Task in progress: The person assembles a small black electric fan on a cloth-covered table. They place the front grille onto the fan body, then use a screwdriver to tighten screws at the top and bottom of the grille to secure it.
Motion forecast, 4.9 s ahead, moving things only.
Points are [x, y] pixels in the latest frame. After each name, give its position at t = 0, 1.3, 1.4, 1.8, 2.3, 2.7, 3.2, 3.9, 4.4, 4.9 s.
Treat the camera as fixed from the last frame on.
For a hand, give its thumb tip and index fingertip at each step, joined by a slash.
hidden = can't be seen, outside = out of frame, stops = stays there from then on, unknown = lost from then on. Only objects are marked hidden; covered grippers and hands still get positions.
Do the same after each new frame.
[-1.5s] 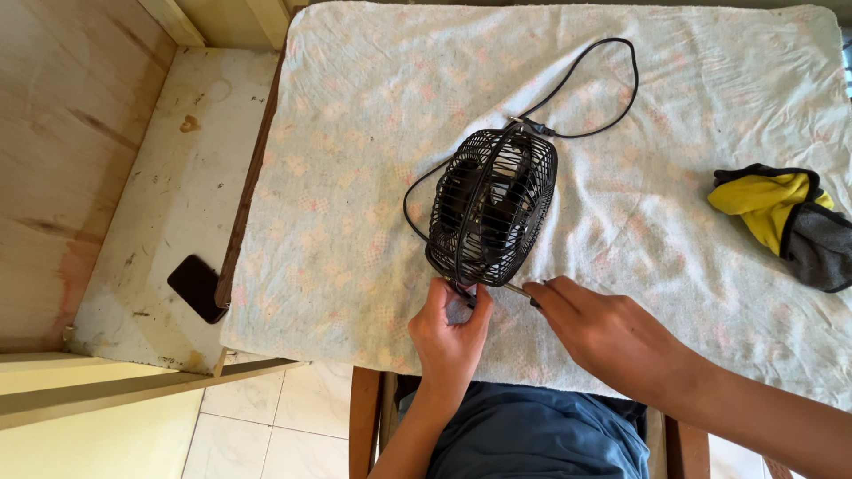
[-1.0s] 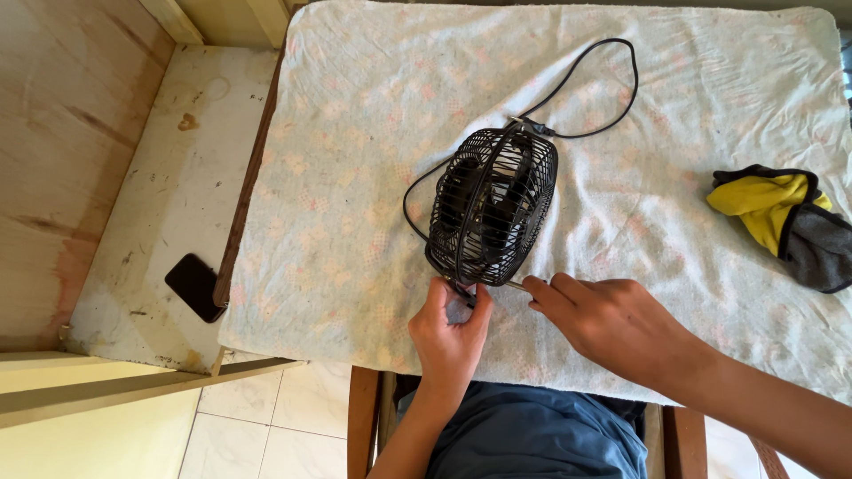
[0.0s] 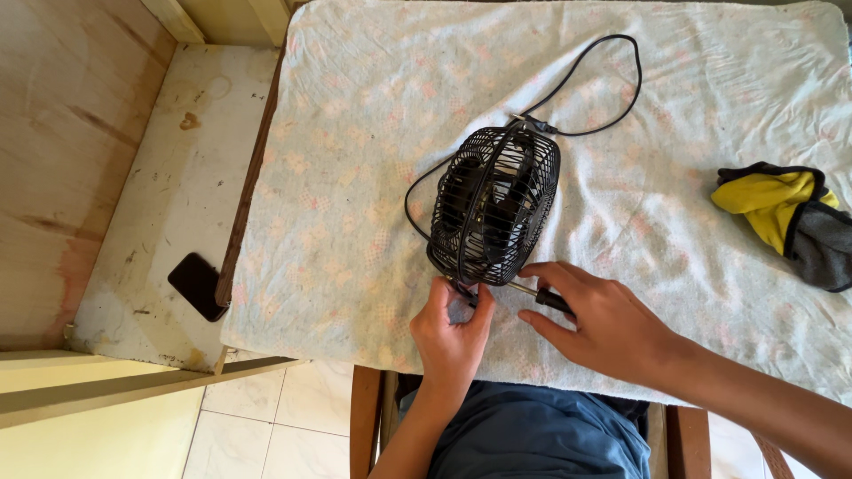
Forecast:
small black electric fan: [494, 206] [494, 207] [494, 207] [493, 207] [492, 207] [495, 207] [495, 207] [499, 217] [492, 230] [488, 217]
black-handled screwdriver: [549, 299] [546, 305] [546, 304] [547, 299] [546, 289] [550, 306] [560, 306] [632, 256] [703, 286] [703, 286]
left hand: [484, 285]/[465, 288] [483, 286]/[467, 286] [483, 286]/[467, 286] [482, 287]/[465, 288] [482, 286]/[465, 289] [483, 287]/[467, 290] [484, 286]/[466, 295] [477, 308]/[430, 284] [523, 291]/[424, 233] [485, 269]/[423, 184]
right hand: [523, 313]/[521, 271] [530, 279]/[517, 303] [535, 285]/[514, 293] [538, 320]/[527, 284] [577, 312]/[525, 275] [543, 281]/[519, 307] [560, 283]/[534, 310] [608, 264]/[605, 243] [553, 230]/[563, 167] [534, 236]/[541, 172]

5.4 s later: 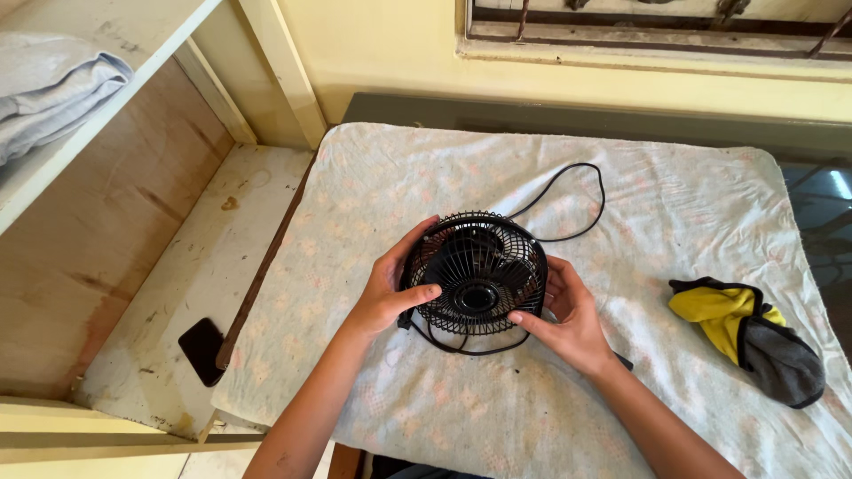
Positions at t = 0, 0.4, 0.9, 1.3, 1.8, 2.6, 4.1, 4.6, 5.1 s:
small black electric fan: [475, 274] [475, 279] [477, 280] [475, 281] [469, 301] [456, 338] [466, 307] [485, 309] [484, 313]
left hand: [440, 293]/[436, 221] [438, 307]/[435, 227] [439, 314]/[437, 230] [444, 315]/[435, 235] [418, 263]/[438, 240] [459, 238]/[482, 270] [405, 324]/[426, 266] [434, 274]/[472, 254] [441, 232]/[467, 255]
right hand: [511, 315]/[532, 259] [515, 320]/[533, 255] [515, 326]/[529, 254] [512, 322]/[525, 255] [484, 356]/[523, 290] [470, 421]/[498, 388] [527, 340]/[522, 282] [520, 372]/[529, 276] [506, 378]/[525, 284]

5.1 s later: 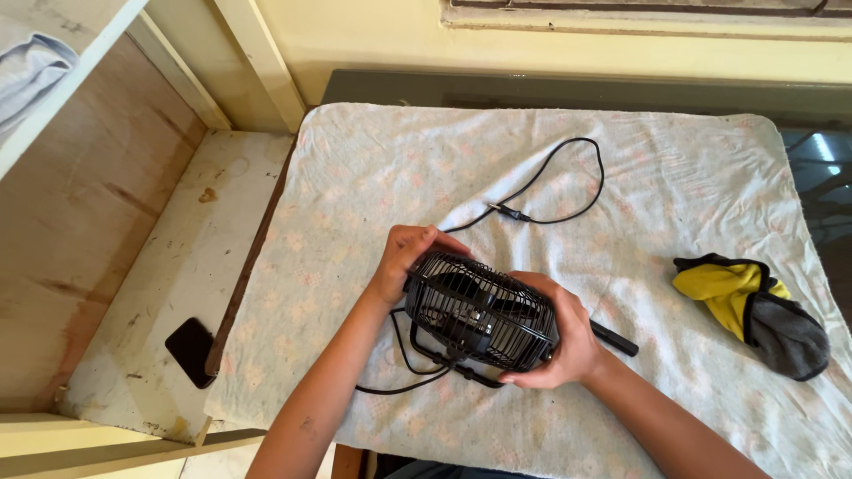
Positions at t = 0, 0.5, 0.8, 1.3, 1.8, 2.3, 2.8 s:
small black electric fan: [481, 311] [483, 308] [480, 309] [481, 314] [473, 314] [475, 308] [477, 294]
left hand: [431, 230]/[460, 251] [391, 277]/[398, 250] [449, 340]/[403, 294] [429, 281]/[456, 239] [457, 232]/[514, 252] [404, 342]/[407, 274] [413, 258]/[434, 242]
right hand: [506, 378]/[521, 280] [562, 291]/[514, 249] [552, 291]/[497, 253] [498, 383]/[529, 285] [483, 389]/[515, 326] [523, 332]/[550, 264] [524, 354]/[553, 302]

